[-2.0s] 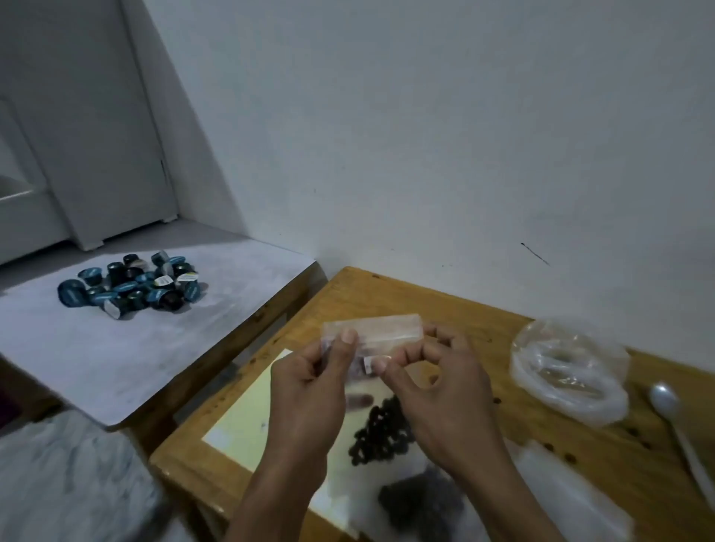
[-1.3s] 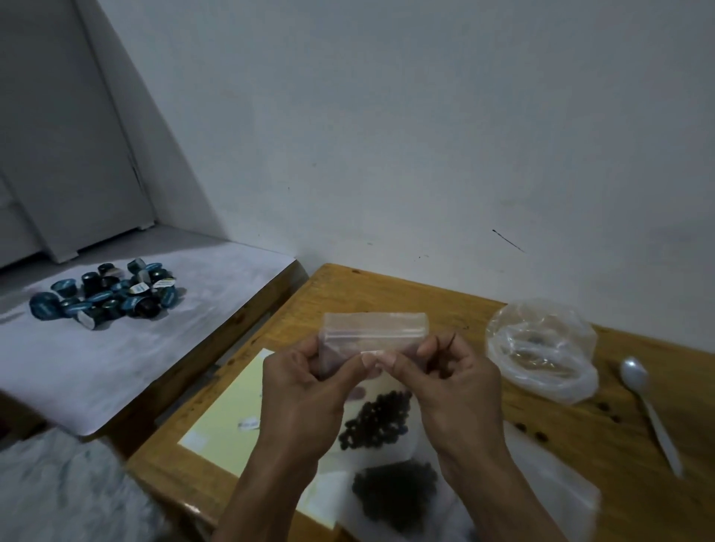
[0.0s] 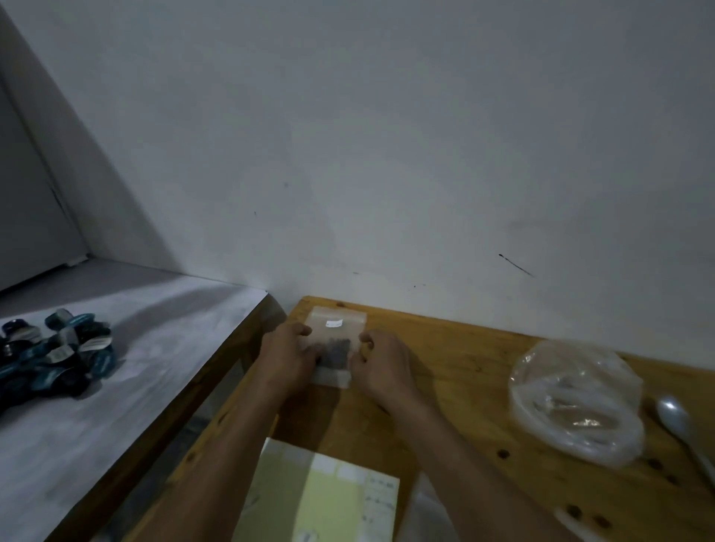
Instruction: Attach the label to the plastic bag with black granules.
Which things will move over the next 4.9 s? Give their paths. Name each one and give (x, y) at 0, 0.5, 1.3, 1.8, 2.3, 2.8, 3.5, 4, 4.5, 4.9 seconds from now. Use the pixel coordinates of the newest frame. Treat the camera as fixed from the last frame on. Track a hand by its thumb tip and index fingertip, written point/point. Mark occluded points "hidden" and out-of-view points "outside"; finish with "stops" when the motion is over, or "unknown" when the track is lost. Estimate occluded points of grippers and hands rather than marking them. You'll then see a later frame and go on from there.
zip bag of black granules: (425, 514) (425, 514) outside outside outside outside (417, 536) (408, 361) stops
small white label: (247, 513) (247, 513) (247, 513) (247, 513) (242, 505) outside (404, 446) (416, 322) (406, 335) (406, 336)
left hand: (322, 342)/(308, 324) (424, 482)/(390, 449) outside outside outside (222, 527)/(262, 541) (415, 448)/(414, 412) (411, 343)/(375, 302) (408, 348)/(388, 319) (496, 485)/(462, 446)
right hand: (355, 351)/(362, 332) (476, 518)/(482, 478) outside/(487, 467) (276, 486)/(285, 502) (247, 486)/(266, 522) outside (421, 463)/(432, 444) (426, 360)/(464, 318) (424, 357)/(430, 341) (547, 506)/(552, 462)

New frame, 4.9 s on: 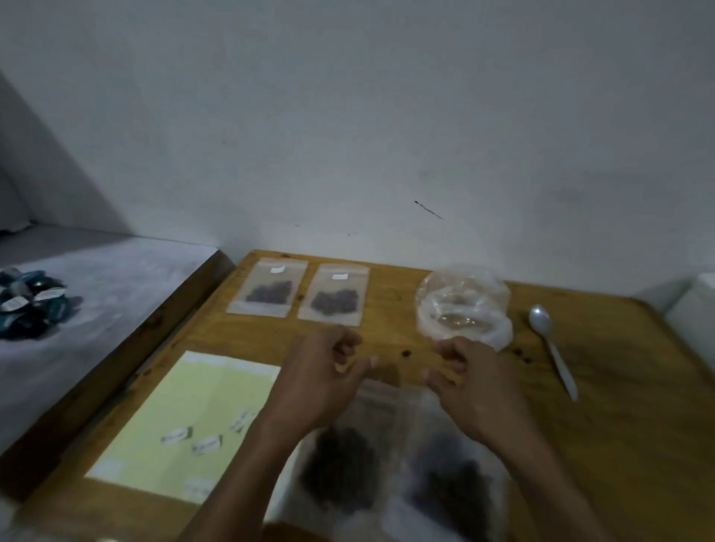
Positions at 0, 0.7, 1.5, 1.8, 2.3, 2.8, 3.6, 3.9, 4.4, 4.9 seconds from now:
zip bag of black granules: (449, 475) (459, 466) (103, 463) (92, 466) (150, 435) (192, 404) (269, 276) (271, 281) stops
zip bag of black granules: hidden hidden (438, 454) (438, 454) (438, 454) (438, 454) (438, 454) (438, 454) (438, 454) (441, 485)
small white label: (240, 422) (240, 422) (240, 422) (234, 430) (143, 379) (185, 350) (276, 252) (277, 265) stops
left hand: (378, 355)/(361, 337) (464, 408)/(449, 399) (28, 404)/(67, 404) (24, 407)/(61, 410) (109, 359)/(149, 372) (171, 345)/(194, 348) (268, 273)/(245, 255) (267, 276)/(248, 263) (286, 300)/(272, 286) (437, 411)/(409, 411)
right hand: (421, 372)/(430, 346) (497, 400)/(524, 366) (239, 400)/(256, 413) (238, 412)/(261, 425) (145, 365)/(157, 377) (177, 341)/(227, 313) (277, 266)/(292, 253) (279, 278)/(290, 274) (326, 309)/(330, 303) (463, 427)/(486, 420)

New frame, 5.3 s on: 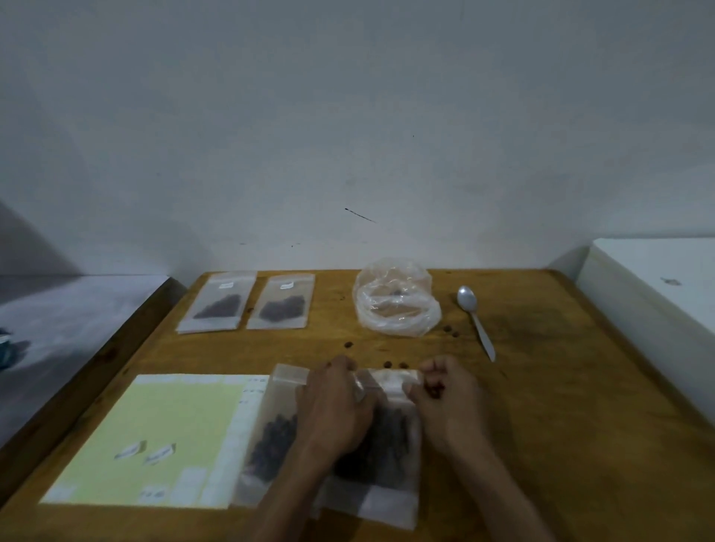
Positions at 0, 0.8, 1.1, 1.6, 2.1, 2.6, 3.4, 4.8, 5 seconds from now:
zip bag of black granules: (378, 447) (178, 398) (44, 437) (55, 445) (131, 418) (212, 388) (281, 293) stops
zip bag of black granules: (274, 438) (274, 438) (274, 438) (274, 438) (274, 438) (274, 438) (274, 438) (286, 447) (274, 430)
small white label: (160, 454) (160, 454) (160, 454) (154, 454) (121, 371) (203, 344) (281, 266) (281, 281) (281, 281)
left hand: (383, 389)/(360, 363) (136, 346)/(158, 349) outside/(19, 390) (7, 392)/(36, 401) (91, 361)/(122, 366) (198, 339)/(213, 341) (282, 294)/(259, 270) (296, 394)/(278, 377) (293, 362)/(274, 351)
right hand: (405, 386)/(416, 369) (208, 321)/(208, 330) (175, 414)/(201, 422) (155, 447)/(176, 451) (128, 362)/(144, 372) (202, 337)/(244, 298) (287, 287)/(301, 262) (324, 384)/(335, 369) (326, 353)/(334, 333)

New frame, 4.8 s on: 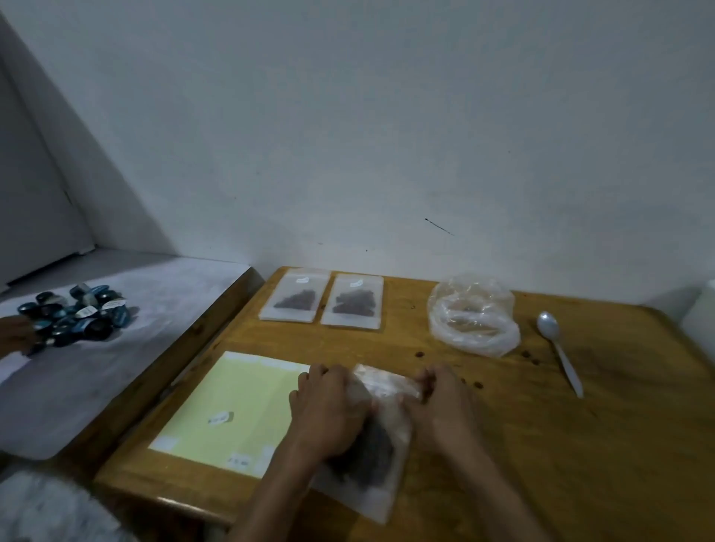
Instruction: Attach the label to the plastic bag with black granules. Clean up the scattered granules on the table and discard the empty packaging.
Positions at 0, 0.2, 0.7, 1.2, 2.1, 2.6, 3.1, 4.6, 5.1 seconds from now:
zip bag of black granules: (366, 444) (367, 425) (201, 391) (112, 409) (279, 382) (324, 363) (322, 294) stops
small white label: (220, 418) (220, 418) (217, 418) (214, 417) (268, 345) (319, 330) (323, 269) (331, 281) (331, 281)
left hand: (372, 394)/(353, 375) (378, 362)/(357, 349) (171, 336)/(192, 342) (72, 357)/(102, 361) (260, 323)/(287, 334) (317, 326)/(324, 324) (323, 286)/(300, 268) (440, 361)/(410, 324) (420, 359)/(417, 354)
right hand: (400, 389)/(413, 377) (410, 359)/(421, 341) (280, 356)/(283, 366) (210, 410)/(229, 413) (280, 332)/(286, 342) (320, 323)/(338, 315) (333, 290)/(358, 265) (533, 353)/(520, 352) (532, 363)/(517, 357)

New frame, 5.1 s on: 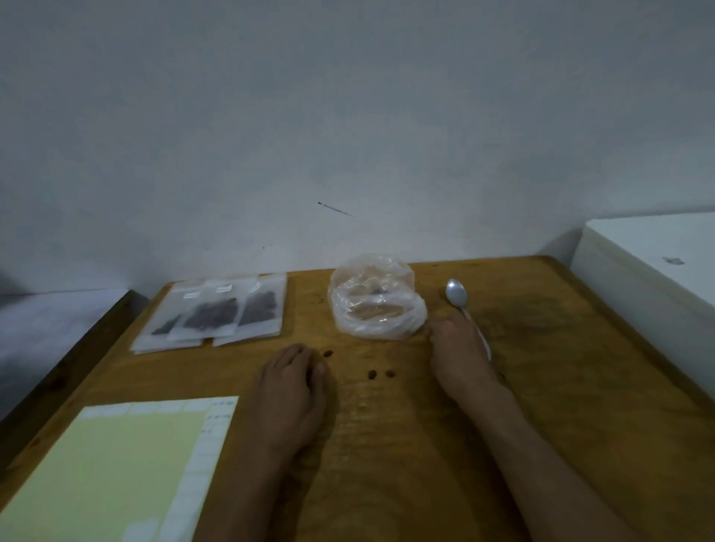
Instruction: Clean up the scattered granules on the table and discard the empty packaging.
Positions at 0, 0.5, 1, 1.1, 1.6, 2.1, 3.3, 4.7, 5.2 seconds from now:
loose black granules: (381, 374) (381, 374) (388, 374) (388, 374) (372, 373) (354, 353) hidden hidden hidden
left hand: (322, 361)/(322, 355) (321, 362)/(317, 350) (321, 362)/(313, 346) (321, 363)/(312, 347) (320, 363)/(311, 347) (319, 365)/(312, 358) (369, 392)/(364, 384) outside outside
right hand: (441, 336)/(428, 332) (430, 317)/(422, 307) (380, 371)/(385, 366) (379, 370)/(386, 372) (364, 371)/(366, 367) (348, 343)/(346, 358) (472, 361)/(453, 382) outside outside

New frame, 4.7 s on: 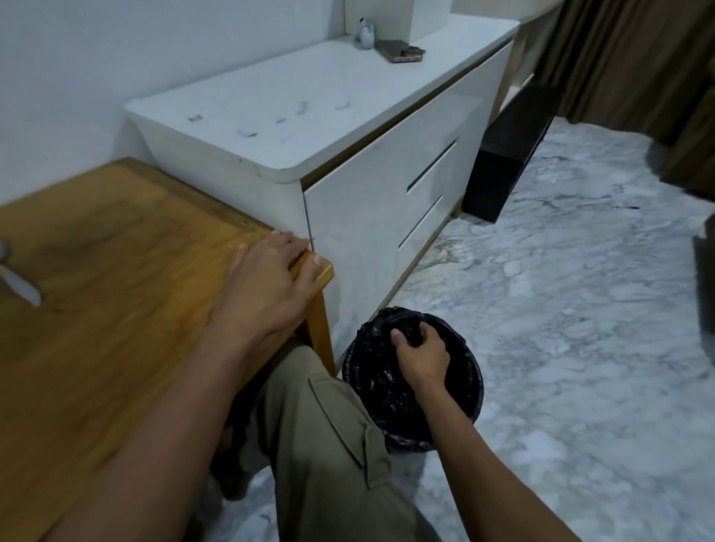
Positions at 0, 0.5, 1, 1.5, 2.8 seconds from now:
crumpled clear plastic bag: outside outside outside outside (445, 319)
left hand: (318, 252)/(309, 234) (263, 289)/(258, 267) outside outside (426, 337)/(410, 322)
right hand: (395, 328)/(423, 324) (324, 262)/(339, 238) outside outside (483, 324)/(490, 300)

